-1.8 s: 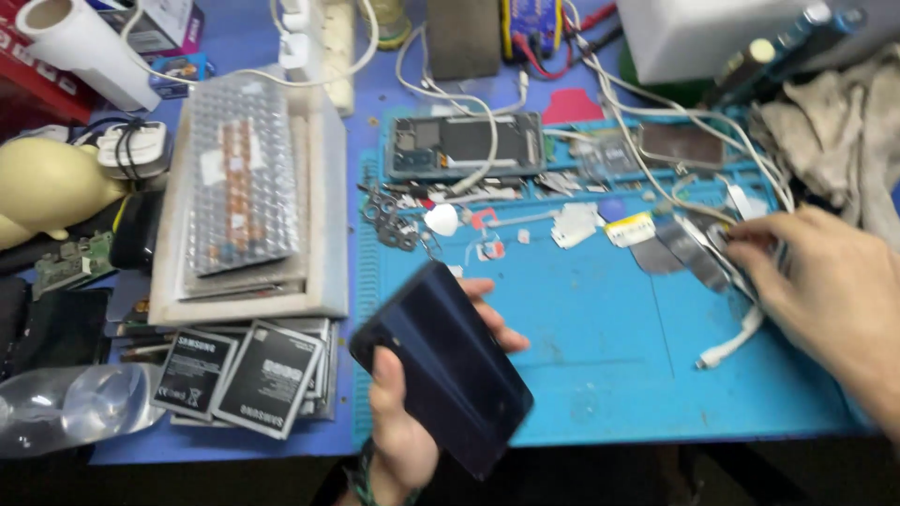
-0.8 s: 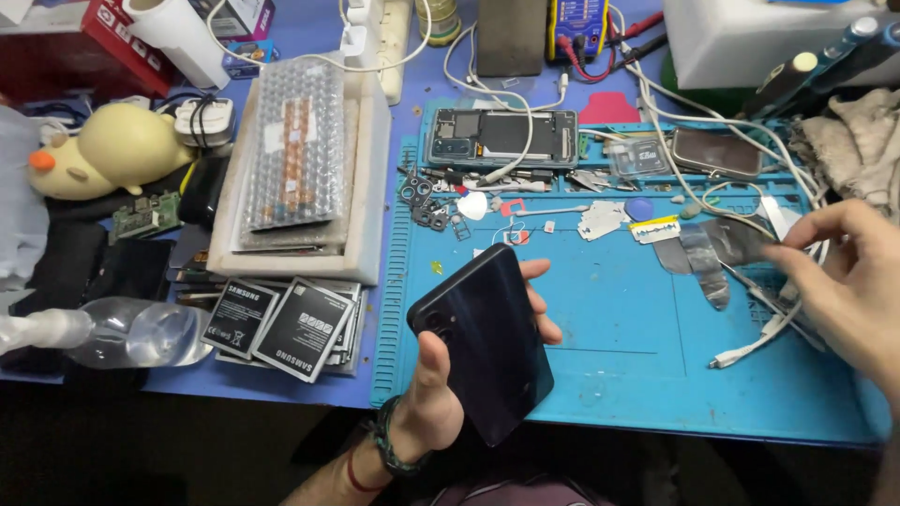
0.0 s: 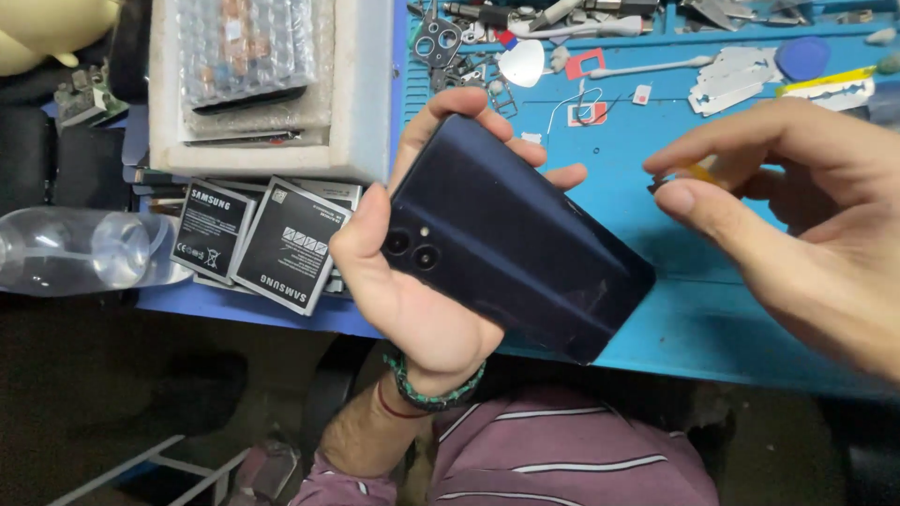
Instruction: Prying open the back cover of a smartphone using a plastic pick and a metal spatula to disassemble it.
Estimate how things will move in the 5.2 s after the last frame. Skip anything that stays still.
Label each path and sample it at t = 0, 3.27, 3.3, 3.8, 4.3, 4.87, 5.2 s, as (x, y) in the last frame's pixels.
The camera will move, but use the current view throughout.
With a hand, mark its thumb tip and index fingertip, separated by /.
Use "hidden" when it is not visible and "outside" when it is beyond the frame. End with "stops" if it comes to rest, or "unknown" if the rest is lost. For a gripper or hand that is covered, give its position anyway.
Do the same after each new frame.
dark blue smartphone: (509, 239) (482, 210) (481, 211) (480, 218) (482, 217) (499, 205) (499, 212)
razor blade with yellow tape: (689, 176) hidden hidden hidden (609, 224) (644, 248) (662, 262)
left hand: (372, 192)/(475, 101) (365, 190)/(456, 103) (365, 191)/(457, 104) (364, 213)/(462, 120) (363, 220)/(448, 131) (368, 192)/(460, 112) (370, 195)/(460, 114)

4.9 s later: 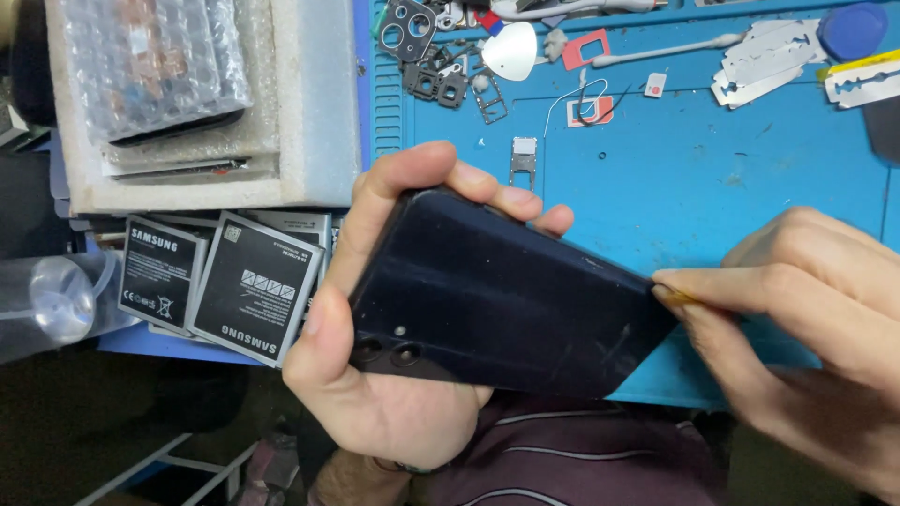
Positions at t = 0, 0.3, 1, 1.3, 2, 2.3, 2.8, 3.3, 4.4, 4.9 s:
dark blue smartphone: (503, 295) (504, 303) (509, 326) (511, 343) (535, 341) (539, 334) (533, 329) (515, 345) (559, 391) (537, 408)
razor blade with yellow tape: (678, 297) (698, 307) (642, 297) (629, 297) (722, 320) (727, 323) (693, 300) (642, 298) (734, 342) (681, 334)
left hand: (321, 305)/(444, 158) (326, 304)/(443, 164) (331, 333)/(456, 205) (333, 368)/(458, 230) (347, 358)/(457, 241) (352, 349)/(463, 221) (340, 332)/(459, 194) (334, 340)/(477, 216) (337, 355)/(513, 219) (331, 362)/(529, 232)
right hand: (666, 291)/(660, 277) (692, 306)/(681, 283) (640, 273)/(632, 264) (618, 274)/(619, 275) (714, 313)/(704, 293) (713, 310)/(710, 298) (686, 288)/(687, 274) (627, 281)/(641, 280) (734, 350)/(737, 333) (662, 317)/(673, 305)

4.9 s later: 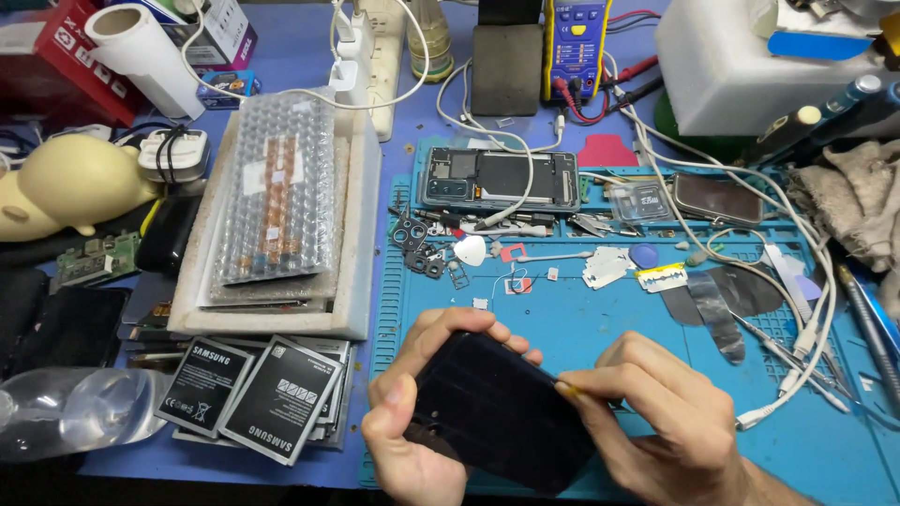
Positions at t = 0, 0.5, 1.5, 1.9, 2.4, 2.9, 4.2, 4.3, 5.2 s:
dark blue smartphone: (499, 410) (500, 421) (496, 404) (503, 398) (507, 385) (507, 382) (504, 375) (502, 375) (494, 384)
razor blade with yellow tape: (571, 391) (572, 398) (607, 410) (570, 379) (568, 377) (605, 407) (606, 399) (602, 397) (549, 371)
left hand: (402, 380)/(492, 328) (405, 397)/(498, 344) (397, 381)/(481, 322) (417, 376)/(497, 317) (427, 378)/(500, 320) (427, 380)/(500, 328) (420, 363)/(474, 303) (418, 364)/(472, 303) (412, 374)/(479, 317)
right hand: (562, 383)/(564, 373) (567, 392)/(570, 389) (601, 398)/(608, 397) (561, 363)/(570, 368) (561, 367)/(561, 364) (601, 405)/(593, 387) (602, 391)/(605, 384) (598, 386)/(604, 381) (541, 354)/(547, 354)

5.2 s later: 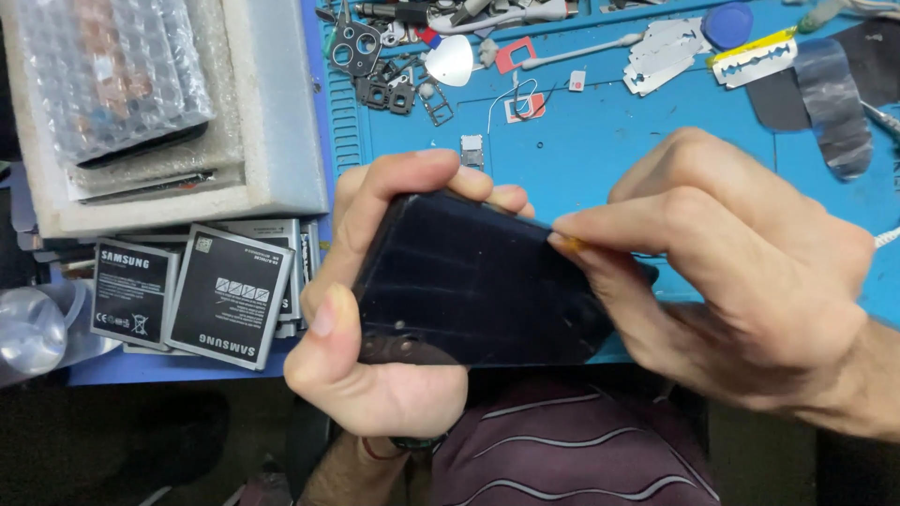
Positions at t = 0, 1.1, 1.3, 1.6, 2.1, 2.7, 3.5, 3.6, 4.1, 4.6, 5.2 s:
dark blue smartphone: (478, 285) (503, 337) (498, 340) (506, 348) (511, 337) (490, 286) (462, 294) (471, 302) (511, 294) (488, 298) (628, 287)
razor blade with yellow tape: (572, 243) (605, 262) (580, 250) (600, 265) (651, 281) (665, 277) (536, 249) (549, 265) (659, 287) (686, 285) (733, 169)
metal spatula: (887, 121) (887, 121) (887, 121) (887, 121) (887, 121) (887, 121) (887, 121) (887, 121) (887, 121) (887, 121) outside
left hand: (326, 292)/(448, 171) (322, 327)/(489, 199) (315, 331)/(476, 200) (314, 349)/(474, 213) (331, 334)/(484, 214) (325, 285)/(448, 169) (307, 313)/(428, 187) (321, 319)/(442, 204) (359, 298)/(455, 198) (334, 311)/(373, 191) (459, 285)/(502, 178)
right hand: (559, 219)/(569, 217) (603, 260)/(611, 247) (583, 250)/(590, 246) (601, 268)/(606, 264) (652, 284)/(653, 288) (654, 265)/(664, 264) (512, 220)/(542, 232) (543, 233)/(558, 242) (652, 278)/(657, 268) (676, 274)/(694, 275) outside

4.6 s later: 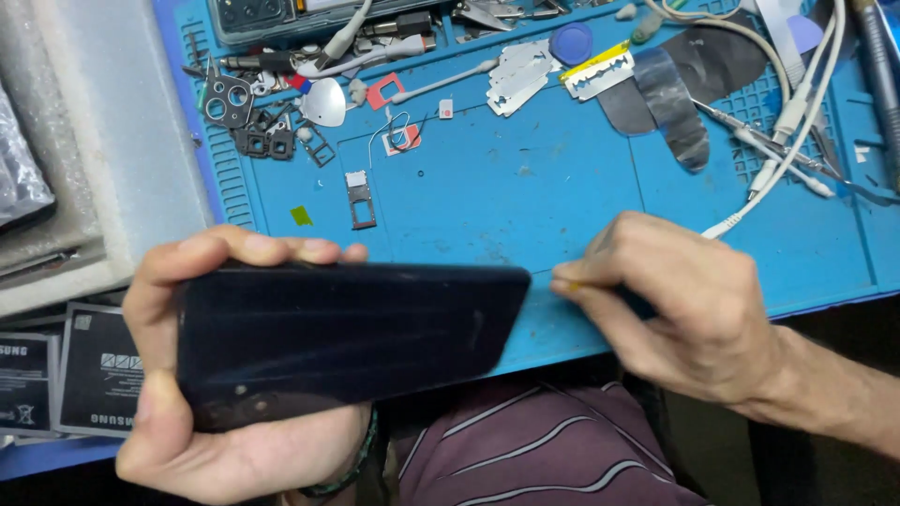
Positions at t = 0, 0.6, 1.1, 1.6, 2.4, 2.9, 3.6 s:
dark blue smartphone: (345, 340) (468, 312) (464, 302) (472, 293) (479, 302) (469, 289) (455, 295)
razor blade with yellow tape: (574, 285) (605, 169) stops
metal spatula: (759, 141) (751, 132) (782, 117) (778, 241) (758, 232) (765, 310) (735, 282)
left hand: (161, 387)/(208, 256) (290, 340)/(338, 226) (432, 346)/(357, 231) (497, 387)/(411, 237) (508, 370)/(434, 251) (485, 313)/(468, 246) (451, 314)/(461, 249)
right hand: (552, 281)/(565, 279) (755, 137)/(766, 102) (771, 158)/(779, 121) (756, 234)/(739, 223) (756, 229)/(710, 218) (764, 294)/(707, 288) (780, 300)/(734, 267)

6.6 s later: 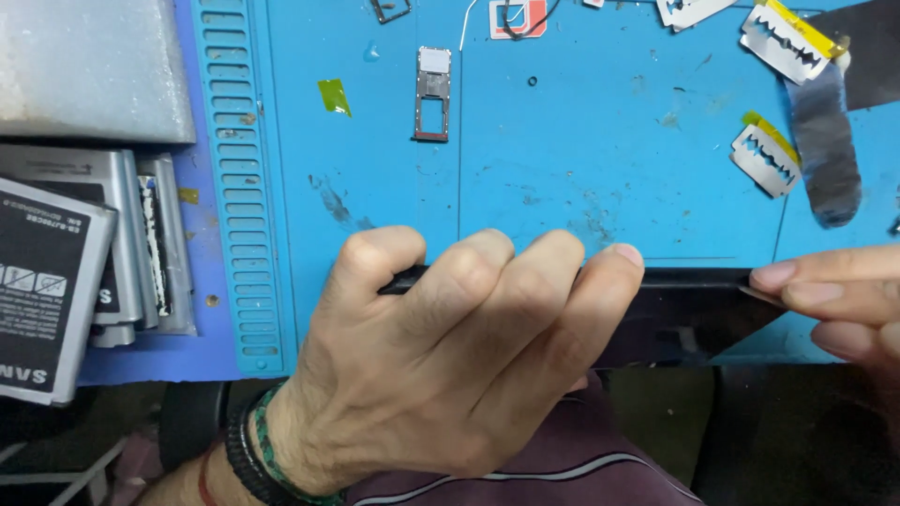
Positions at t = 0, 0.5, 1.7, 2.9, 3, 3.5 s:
dark blue smartphone: (605, 320) (614, 325) (613, 326) (639, 338) (633, 337) (620, 320)
metal spatula: (780, 301) (802, 295) (839, 215) (772, 83) (665, 66) (714, 59)
left hand: (577, 317)/(613, 255) (559, 338)/(617, 259) (608, 422)/(609, 238) (644, 401)/(628, 247) (636, 387)/(629, 247) (624, 397)/(622, 221)
right hand: (836, 319)/(791, 290) (821, 282)/(771, 281) (841, 212)/(767, 198) (769, 244)/(706, 246) (760, 256)/(668, 201) outside

